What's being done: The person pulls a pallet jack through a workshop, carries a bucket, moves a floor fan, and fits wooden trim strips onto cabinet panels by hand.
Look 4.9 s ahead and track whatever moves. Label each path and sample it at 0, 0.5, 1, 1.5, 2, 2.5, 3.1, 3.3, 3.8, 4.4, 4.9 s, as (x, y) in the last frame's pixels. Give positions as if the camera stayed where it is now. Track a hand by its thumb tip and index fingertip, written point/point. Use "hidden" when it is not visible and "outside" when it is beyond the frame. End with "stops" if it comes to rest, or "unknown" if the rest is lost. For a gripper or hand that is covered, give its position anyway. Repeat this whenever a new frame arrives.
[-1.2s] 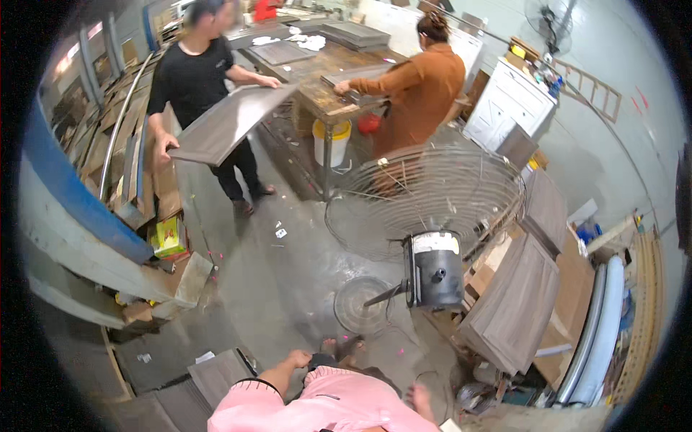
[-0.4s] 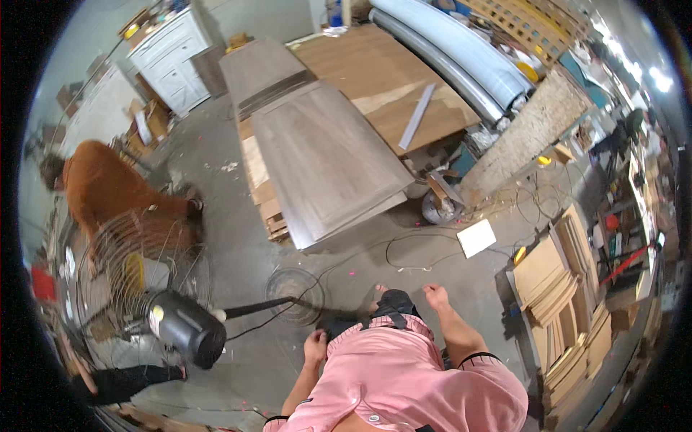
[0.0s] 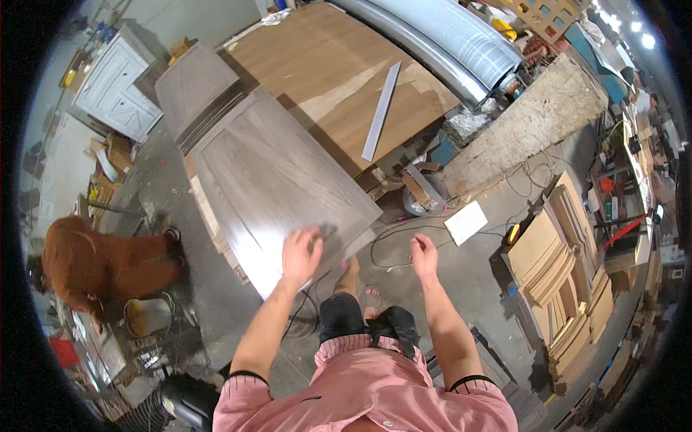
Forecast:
long gray wood-grain trim strip with angled tip: (382, 110) (379, 105) (403, 131) (447, 213) (445, 252) (411, 267) (338, 229) (301, 210) (263, 189) (262, 186) (263, 183)
left hand: (319, 243)/(316, 231) (313, 199)/(303, 181) (330, 179)/(315, 158) (464, 262)/(466, 259) (472, 321)/(472, 320) (425, 313)/(428, 313) (267, 241)/(241, 226) (283, 248)/(263, 234) (253, 174)/(242, 159) (251, 163)/(243, 148) (251, 163)/(242, 147)
right hand: (415, 242)/(417, 238) (369, 141)/(389, 136) (425, 220)/(400, 206) (459, 338)/(489, 310) (478, 348)/(509, 338) (461, 344)/(483, 330) (389, 311)/(404, 294) (356, 284)/(370, 266) (312, 251)/(323, 232) (301, 248)/(312, 230) (303, 246)/(313, 229)

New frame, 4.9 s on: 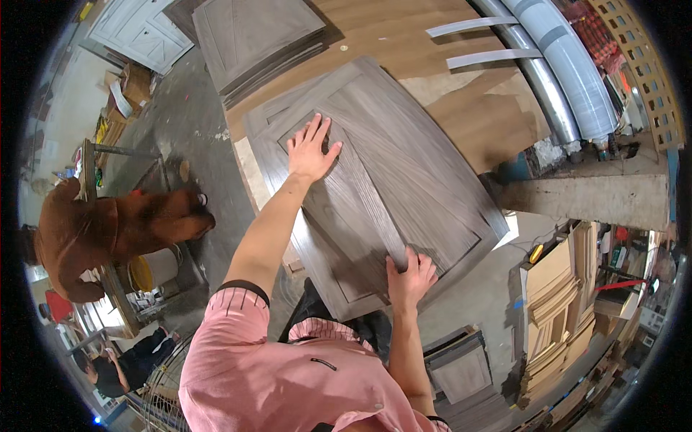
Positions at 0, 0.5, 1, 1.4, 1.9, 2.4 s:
long gray wood-grain trim strip with angled tip: (363, 187) (367, 201) (369, 207) (367, 201) (396, 193) (440, 340)
left hand: (338, 146)/(327, 121) (329, 141)/(322, 115) (333, 139)/(326, 116) (331, 141)/(324, 118) (327, 137)/(314, 114) (318, 126)/(308, 107)
right hand: (392, 263)/(410, 250) (389, 255)/(407, 244) (390, 258)/(407, 247) (392, 259)/(410, 247) (411, 288)/(427, 278) (411, 375)/(405, 379)

